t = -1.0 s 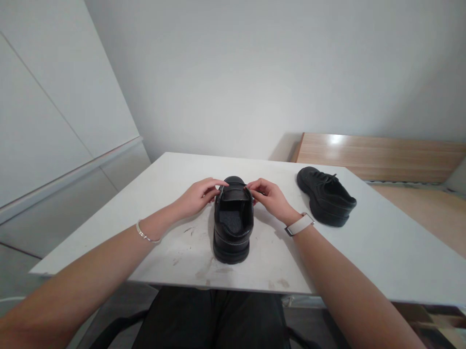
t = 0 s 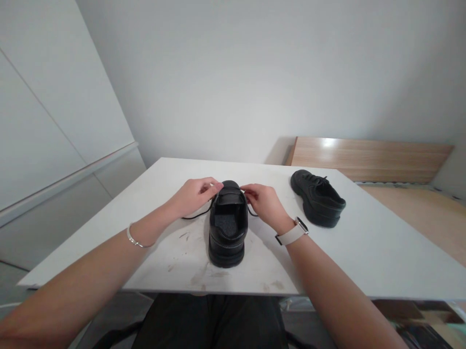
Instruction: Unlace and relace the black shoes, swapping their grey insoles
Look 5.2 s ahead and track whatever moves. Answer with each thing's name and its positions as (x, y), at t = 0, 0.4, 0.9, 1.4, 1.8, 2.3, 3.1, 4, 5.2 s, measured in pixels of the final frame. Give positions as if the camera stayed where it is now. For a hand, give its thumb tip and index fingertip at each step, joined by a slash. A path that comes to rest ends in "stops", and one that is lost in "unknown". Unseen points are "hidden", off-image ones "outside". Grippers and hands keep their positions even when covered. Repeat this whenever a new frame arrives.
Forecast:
black shoelace: (216, 197) (213, 202) (222, 199) (232, 185) (231, 185) (216, 190) (236, 148) hidden (230, 192)
left hand: (223, 187)/(222, 192) (214, 193)/(221, 198) (219, 192)/(221, 197) (231, 173)/(234, 175) (235, 177)/(230, 171) (215, 182)/(213, 182) (231, 169)/(228, 167) (245, 204)/(245, 190) (136, 114)/(139, 117)
right hand: (247, 195)/(238, 190) (245, 194)/(235, 191) (238, 191)/(236, 195) (232, 174)/(237, 176) (230, 177)/(232, 173) (232, 179)/(235, 179) (252, 80)/(255, 78) unknown

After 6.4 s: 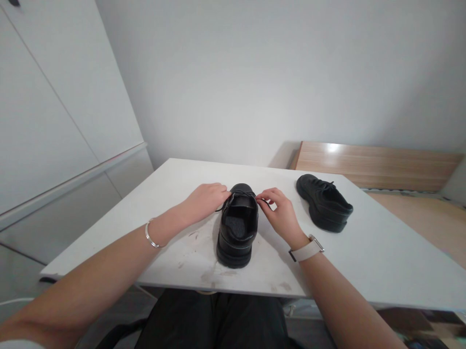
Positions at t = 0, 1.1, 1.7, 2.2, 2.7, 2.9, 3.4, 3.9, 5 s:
black shoelace: (242, 195) (247, 196) (245, 196) (243, 194) (247, 184) (247, 179) (245, 163) (248, 162) (242, 196)
left hand: (223, 198)/(226, 201) (242, 201)/(241, 199) (230, 197)/(230, 204) (232, 195)/(233, 198) (240, 99)/(232, 101) (254, 99)/(247, 100) (261, 118)/(255, 134) (253, 116)/(248, 131) (225, 196)/(226, 199)
right hand: (259, 200)/(255, 201) (258, 205)/(250, 194) (257, 204)/(250, 204) (254, 195)/(248, 196) (301, 106)/(291, 110) (306, 75)/(286, 88) (265, 108)/(250, 107) (270, 125)/(265, 133) (265, 202)/(263, 204)

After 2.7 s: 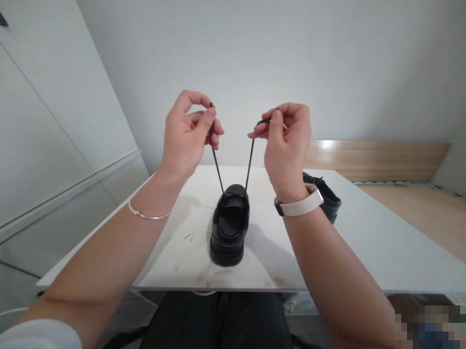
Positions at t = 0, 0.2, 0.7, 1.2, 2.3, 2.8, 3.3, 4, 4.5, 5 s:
black shoelace: (234, 184) (233, 179) (229, 164) (232, 163) (234, 196) stops
left hand: (221, 104)/(214, 107) (234, 103)/(228, 105) (240, 121)/(236, 136) (231, 120)/(230, 134) (218, 197)/(219, 200) (212, 201)/(210, 206) (209, 200)/(211, 204) (219, 200)/(218, 204) (226, 204)/(227, 201) (220, 204)/(226, 205)
right hand: (277, 107)/(270, 111) (274, 81)/(261, 92) (241, 111)/(230, 111) (250, 127)/(247, 134) (256, 200)/(255, 202) (250, 200)/(246, 204) (250, 200)/(244, 204) (251, 202)/(244, 205) (242, 204)/(241, 204) (246, 204)/(240, 200)

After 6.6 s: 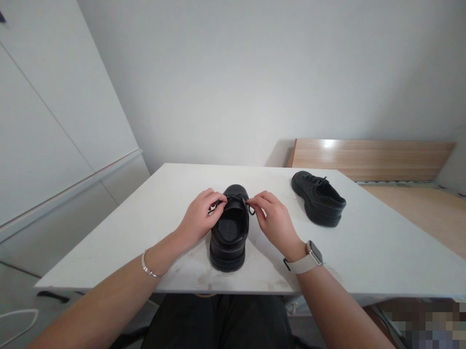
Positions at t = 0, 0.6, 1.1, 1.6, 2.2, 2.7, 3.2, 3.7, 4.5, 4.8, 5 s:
black shoelace: (237, 199) (238, 199) (237, 199) (236, 198) (232, 199) (235, 176) (231, 183) (231, 199) stops
left hand: (223, 203)/(228, 205) (224, 204)/(227, 205) (224, 204)/(228, 205) (225, 203)/(228, 205) (225, 200)/(228, 201) (238, 142)/(233, 146) (241, 153)/(237, 152) (197, 164)/(198, 167) (221, 206)/(223, 209) stops
right hand: (253, 204)/(245, 206) (254, 205)/(246, 207) (254, 204)/(249, 206) (248, 203)/(240, 198) (242, 195)/(238, 200) (241, 140)/(239, 142) (233, 160)/(231, 157) (273, 170)/(273, 172) (251, 210)/(246, 212) stops

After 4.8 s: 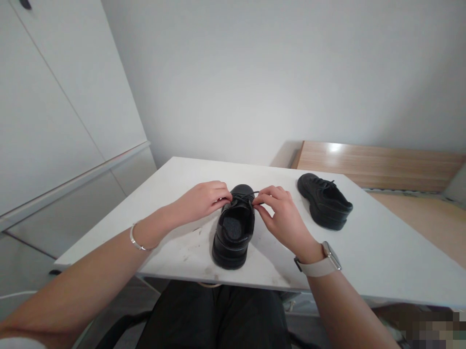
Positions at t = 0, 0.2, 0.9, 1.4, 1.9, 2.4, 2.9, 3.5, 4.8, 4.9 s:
left hand: (231, 201)/(231, 205) (230, 202)/(231, 205) (233, 205)/(239, 203) (236, 200)/(240, 205) (259, 186)/(252, 186) (245, 194)/(251, 196) (233, 197)/(225, 199) (257, 185)/(250, 184) (246, 203)/(249, 204) (243, 200)/(250, 201)
right hand: (257, 205)/(253, 207) (258, 204)/(252, 206) (253, 208)/(243, 203) (256, 201)/(250, 206) (250, 174)/(247, 175) (247, 187)/(239, 194) (270, 189)/(270, 193) (245, 192)/(245, 193) (252, 197)/(244, 194) (250, 197)/(244, 196)

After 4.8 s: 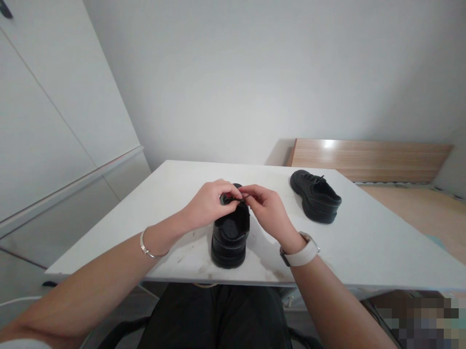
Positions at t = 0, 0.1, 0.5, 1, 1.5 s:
left hand: (237, 202)/(241, 202) (234, 198)/(241, 200) (239, 197)/(241, 199) (226, 204)/(227, 205) (225, 217)/(230, 193)
right hand: (243, 195)/(236, 193) (241, 196)/(235, 195) (240, 196)/(237, 198) (243, 201)/(241, 200) (245, 211)/(244, 197)

